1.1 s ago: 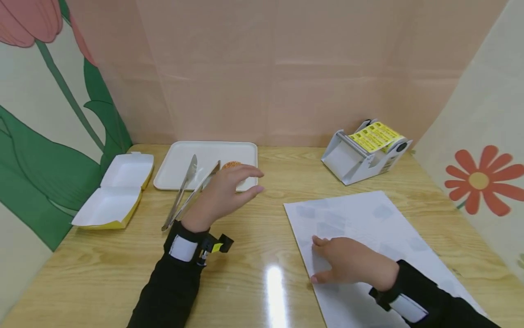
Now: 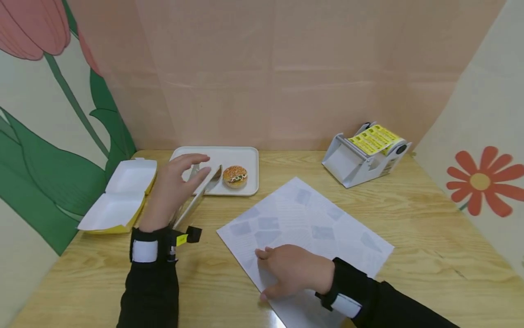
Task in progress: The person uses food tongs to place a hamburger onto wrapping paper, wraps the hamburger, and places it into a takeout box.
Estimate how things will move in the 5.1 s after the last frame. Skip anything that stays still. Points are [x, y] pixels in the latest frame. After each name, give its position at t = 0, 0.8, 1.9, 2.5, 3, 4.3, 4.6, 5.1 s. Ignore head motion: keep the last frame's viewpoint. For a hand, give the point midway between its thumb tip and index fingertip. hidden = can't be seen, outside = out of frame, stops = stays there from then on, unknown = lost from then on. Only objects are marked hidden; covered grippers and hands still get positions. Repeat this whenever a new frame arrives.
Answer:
metal food tongs: [192, 199] [192, 199] [199, 188] [196, 183] [201, 182] [210, 196] [216, 198] [257, 238]
sesame-bun hamburger: [235, 177] [235, 177] [235, 177] [235, 177] [235, 177] [238, 176] [251, 171] [310, 230]
left hand: [223, 165] [208, 174] [212, 195] [207, 193] [216, 191] [227, 196] [236, 197] [274, 237]
right hand: [271, 278] [300, 216] [351, 193] [356, 191] [356, 192] [345, 196] [341, 204] [354, 216]

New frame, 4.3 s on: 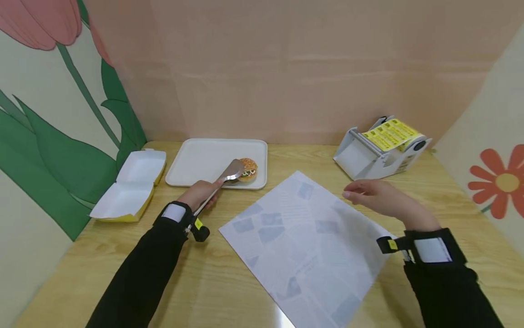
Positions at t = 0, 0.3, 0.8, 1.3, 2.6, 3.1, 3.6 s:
metal food tongs: [216, 190] [221, 193] [260, 235] [259, 235] [209, 186] [193, 188] [203, 183]
sesame-bun hamburger: [246, 170] [259, 166] [317, 229] [313, 232] stops
left hand: [234, 190] [243, 191] [281, 234] [281, 238] [227, 188] [209, 187] [226, 173]
right hand: [357, 194] [352, 203] [365, 215] [358, 216] [354, 215] [351, 213] [347, 209]

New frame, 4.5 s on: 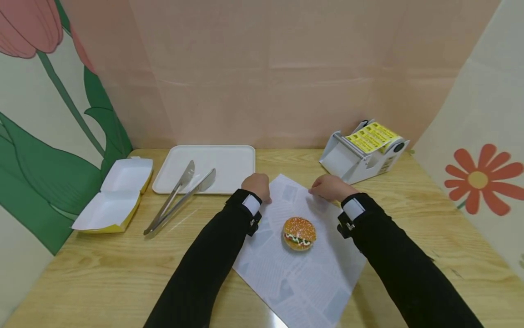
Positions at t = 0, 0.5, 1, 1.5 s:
left hand: [281, 196] [282, 197] [284, 186] [297, 185]

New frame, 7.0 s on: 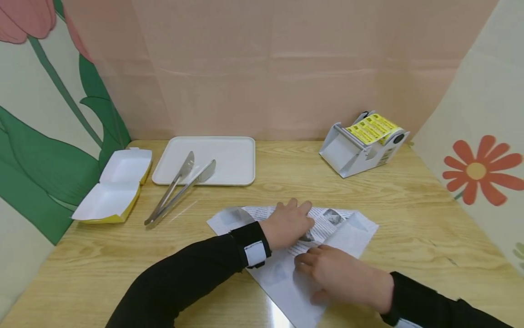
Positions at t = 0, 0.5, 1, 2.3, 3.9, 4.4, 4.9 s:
newsprint-patterned wrapping paper: [293, 253] [291, 250] [290, 249] [290, 240] [284, 227] stops
right hand: [318, 284] [319, 297] [310, 278] [324, 253] [309, 213] [304, 205] [303, 221]

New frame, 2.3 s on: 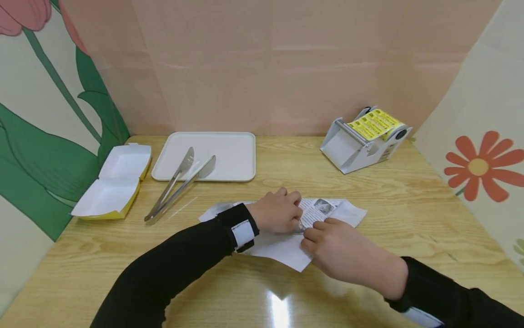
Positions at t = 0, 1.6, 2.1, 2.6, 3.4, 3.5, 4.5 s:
newsprint-patterned wrapping paper: [291, 237] [285, 224] [283, 224] stops
right hand: [325, 250] [311, 209] [305, 202] [304, 218] stops

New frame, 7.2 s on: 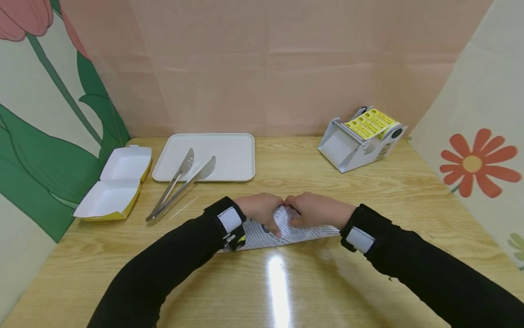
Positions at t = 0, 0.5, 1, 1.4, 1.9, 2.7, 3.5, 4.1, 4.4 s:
newsprint-patterned wrapping paper: [284, 227] [285, 229] [285, 227] [285, 223] [285, 223] [291, 232] [301, 237] stops
left hand: [297, 223] [294, 226] [297, 224] [295, 216] [297, 216] [305, 219] [308, 224] stops
right hand: [301, 215] [298, 215] [299, 219] [302, 214] [302, 214] [306, 227] [317, 231] [324, 229] [323, 231]

